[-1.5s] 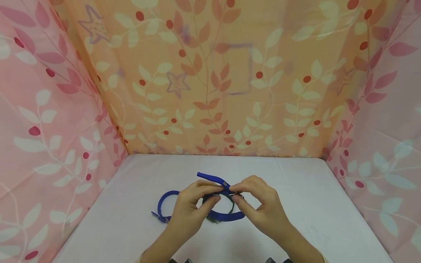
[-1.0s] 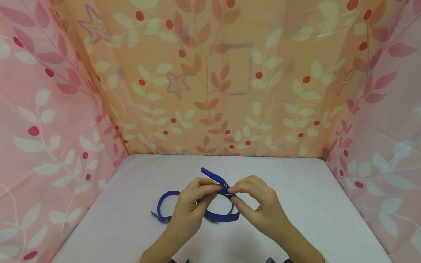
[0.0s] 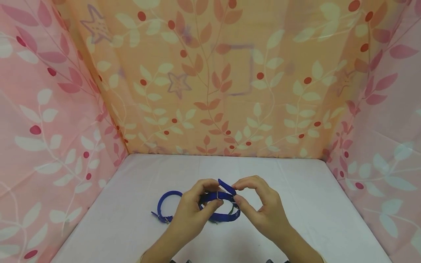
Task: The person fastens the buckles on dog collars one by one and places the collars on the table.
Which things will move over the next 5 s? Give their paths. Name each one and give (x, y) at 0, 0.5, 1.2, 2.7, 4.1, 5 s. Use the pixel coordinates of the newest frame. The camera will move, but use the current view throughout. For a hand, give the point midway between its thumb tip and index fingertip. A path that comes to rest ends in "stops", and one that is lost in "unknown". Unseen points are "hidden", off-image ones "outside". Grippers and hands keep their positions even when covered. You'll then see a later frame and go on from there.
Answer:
blue dog collar: (220, 205) (220, 207) (218, 207) (217, 208) (214, 194) (216, 188)
left hand: (221, 195) (221, 197) (223, 202) (224, 202) (205, 188) (199, 184)
right hand: (234, 193) (236, 193) (230, 196) (229, 203) (233, 196) (240, 192)

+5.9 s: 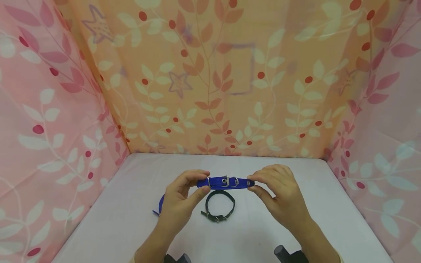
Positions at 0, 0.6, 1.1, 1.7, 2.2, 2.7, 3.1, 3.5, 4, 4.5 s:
blue dog collar: (226, 183) (228, 180) (229, 181) (233, 180) (230, 177) (239, 177) (255, 183) (260, 191) (263, 197) (266, 201)
left hand: (206, 184) (210, 180) (209, 179) (213, 182) (209, 178) (219, 178) (238, 184) (246, 190) (251, 197) (254, 203)
right hand: (249, 184) (251, 183) (249, 189) (250, 182) (250, 180) (258, 180) (272, 185) (274, 194) (277, 199) (279, 204)

